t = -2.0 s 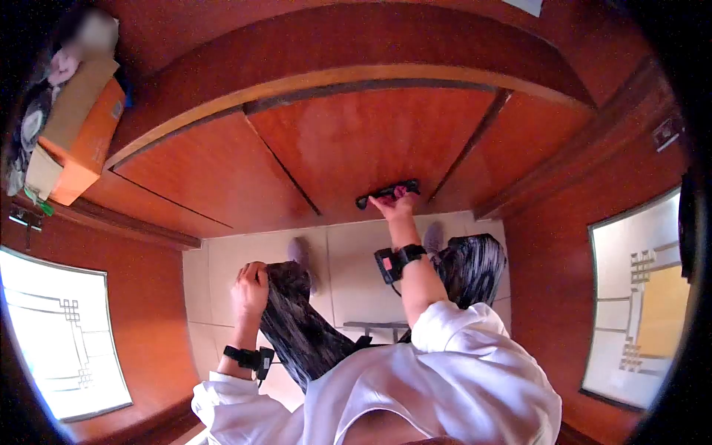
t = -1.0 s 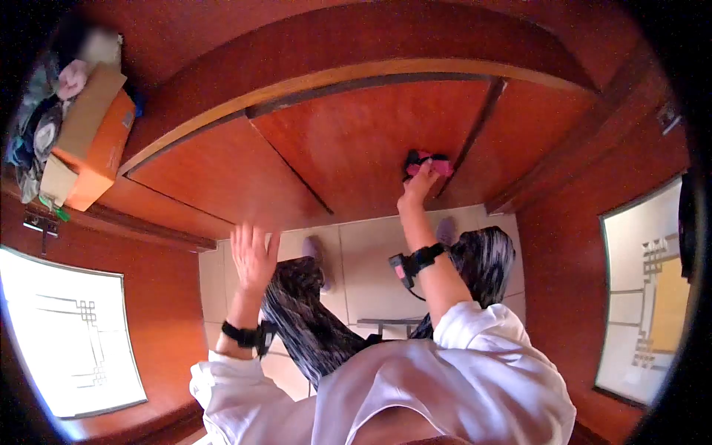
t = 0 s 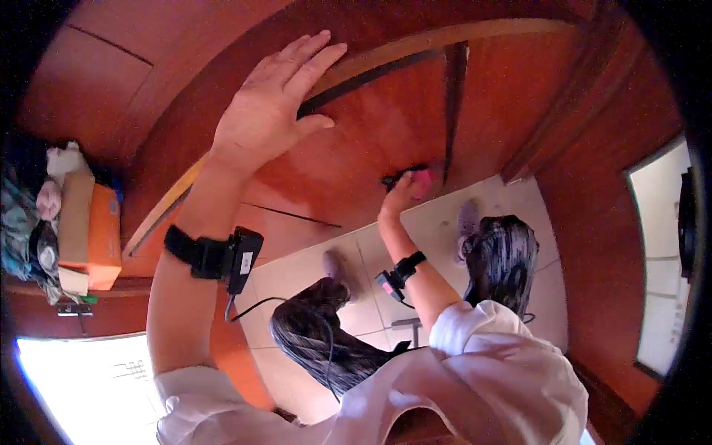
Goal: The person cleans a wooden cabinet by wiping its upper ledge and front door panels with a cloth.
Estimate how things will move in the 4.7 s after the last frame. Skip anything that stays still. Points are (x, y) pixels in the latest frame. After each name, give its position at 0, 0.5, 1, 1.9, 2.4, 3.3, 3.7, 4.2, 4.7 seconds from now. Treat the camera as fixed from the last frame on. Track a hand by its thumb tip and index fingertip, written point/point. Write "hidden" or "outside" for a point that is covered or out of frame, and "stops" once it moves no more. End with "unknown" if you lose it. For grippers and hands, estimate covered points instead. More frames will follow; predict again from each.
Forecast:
pink and gray cleaning cloth: (409, 181) (407, 161) (405, 182) (406, 146) (416, 197) (488, 128) (463, 169) (513, 80) (484, 165)
left hand: (325, 114)/(345, 42) (316, 110)/(322, 35) (316, 108)/(329, 36) (328, 120)/(321, 35) (335, 116)/(332, 40) (323, 109)/(332, 38) (318, 108)/(322, 37) (320, 109)/(327, 36) (322, 108)/(330, 35)
right hand: (409, 167)/(422, 166) (413, 153)/(411, 152) (403, 175)/(408, 178) (389, 147)/(413, 140) (427, 179)/(419, 183) (477, 122)/(492, 119) (466, 155)/(460, 158) (479, 80)/(494, 70) (490, 153)/(483, 158)

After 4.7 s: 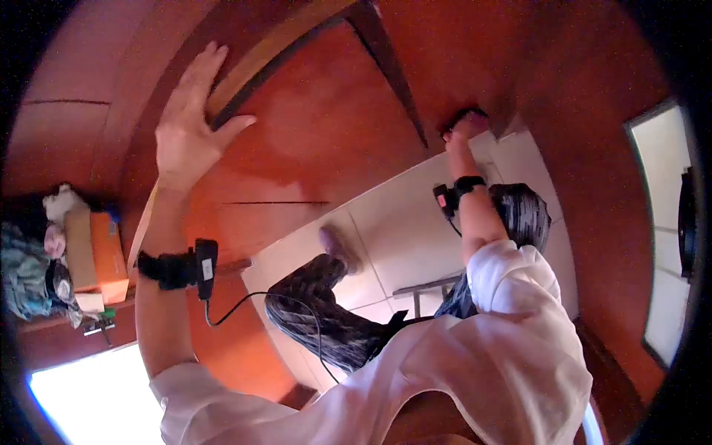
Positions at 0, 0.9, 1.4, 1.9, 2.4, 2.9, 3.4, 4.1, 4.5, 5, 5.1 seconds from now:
pink and gray cleaning cloth: (467, 122) (490, 32) (465, 120) (520, 8) (486, 110) (513, 24) (508, 79) (534, 13) (526, 58) (458, 126) (444, 110)
right hand: (471, 109)/(466, 115) (447, 44)/(467, 41) (470, 97)/(461, 94) outside (480, 91)/(480, 98) (491, 10)/(515, 16) (480, 68)/(502, 70) outside (505, 45)/(522, 49) (458, 106)/(451, 110) (435, 93)/(433, 95)

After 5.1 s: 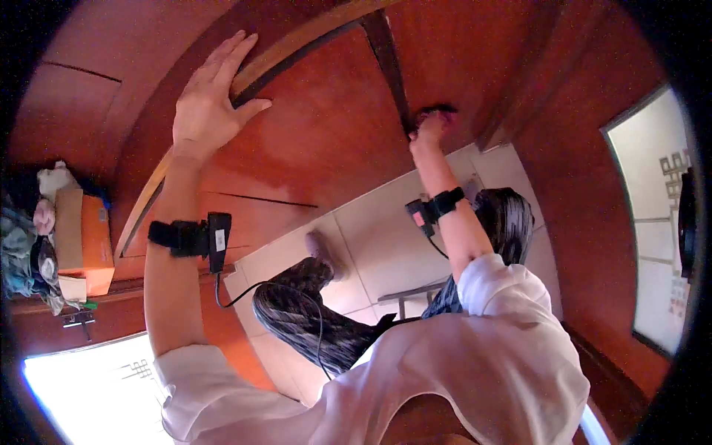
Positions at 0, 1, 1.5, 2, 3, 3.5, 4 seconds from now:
pink and gray cleaning cloth: (435, 119) (409, 151) (332, 65) (366, 151) (319, 167) (223, 154) (311, 198)
left hand: (261, 95)/(254, 33) (261, 102)/(241, 35) (252, 109)/(235, 45) (255, 101)/(238, 45) (147, 176)/(138, 150) (159, 178)/(143, 148) (162, 173)/(144, 144)
right hand: (428, 103)/(425, 106) (403, 129)/(411, 134) (304, 106)/(310, 75) (368, 163)/(354, 151) (327, 173)/(303, 161) (233, 173)/(210, 167) (324, 192)/(322, 189)

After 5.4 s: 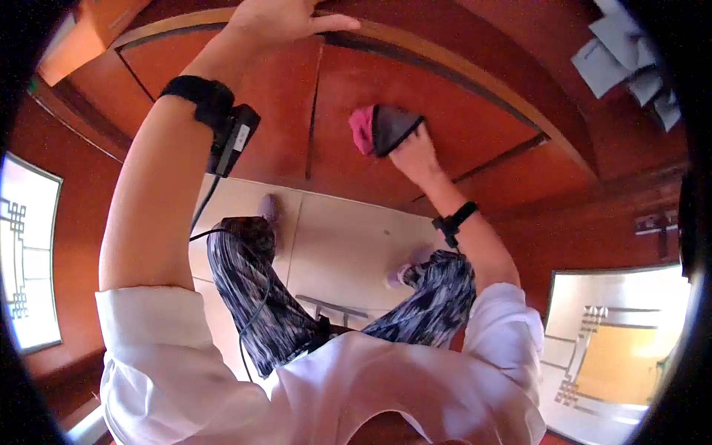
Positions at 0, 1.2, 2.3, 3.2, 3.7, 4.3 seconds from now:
pink and gray cleaning cloth: (382, 129) (459, 133) (448, 181) (466, 147) (500, 47) (549, 86)
left hand: (356, 27)/outside (356, 25)/outside (359, 25)/outside (354, 25)/outside (352, 28)/outside (338, 14)/outside
right hand: (391, 142)/(383, 132) (445, 143)/(447, 127) (443, 168)/(454, 173) (472, 141)/(476, 139) (491, 49)/(497, 39) (551, 100)/(550, 83)

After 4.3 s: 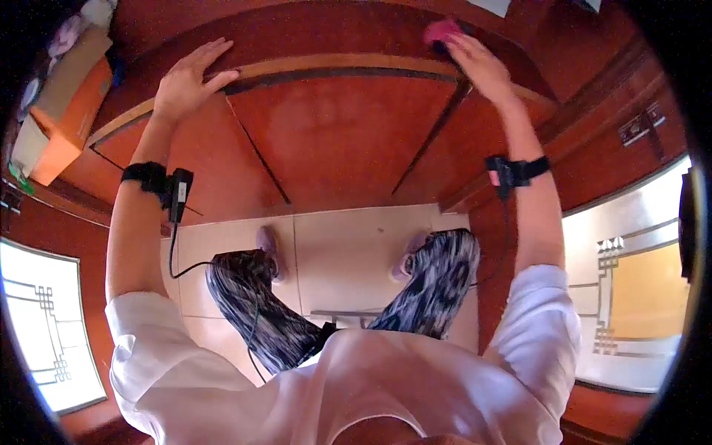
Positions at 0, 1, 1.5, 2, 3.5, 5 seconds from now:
pink and gray cleaning cloth: (446, 34) (472, 39) (482, 41) (484, 43) (395, 7) hidden
left hand: (232, 69)/(228, 36) (247, 72)/(229, 39) stops
right hand: (450, 46)/(450, 31) (249, 47)/(259, 30) (486, 48)/(484, 36) (471, 48)/(476, 39) (387, 19)/(389, 8) (201, 68)/(209, 53)

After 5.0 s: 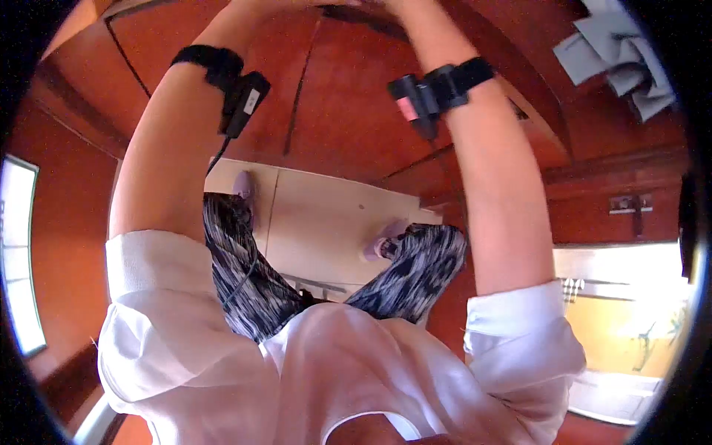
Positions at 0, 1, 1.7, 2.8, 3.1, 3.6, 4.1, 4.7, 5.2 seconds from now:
pink and gray cleaning cloth: hidden (450, 32) (553, 121) outside (525, 72) (559, 124) (483, 86) (518, 159) (427, 158)
right hand: outside (422, 17)/(435, 7) (557, 127)/(559, 124) outside (522, 79)/(524, 69) (554, 122)/(556, 119) (468, 102)/(480, 89) (513, 142)/(518, 147) (441, 140)/(427, 145)

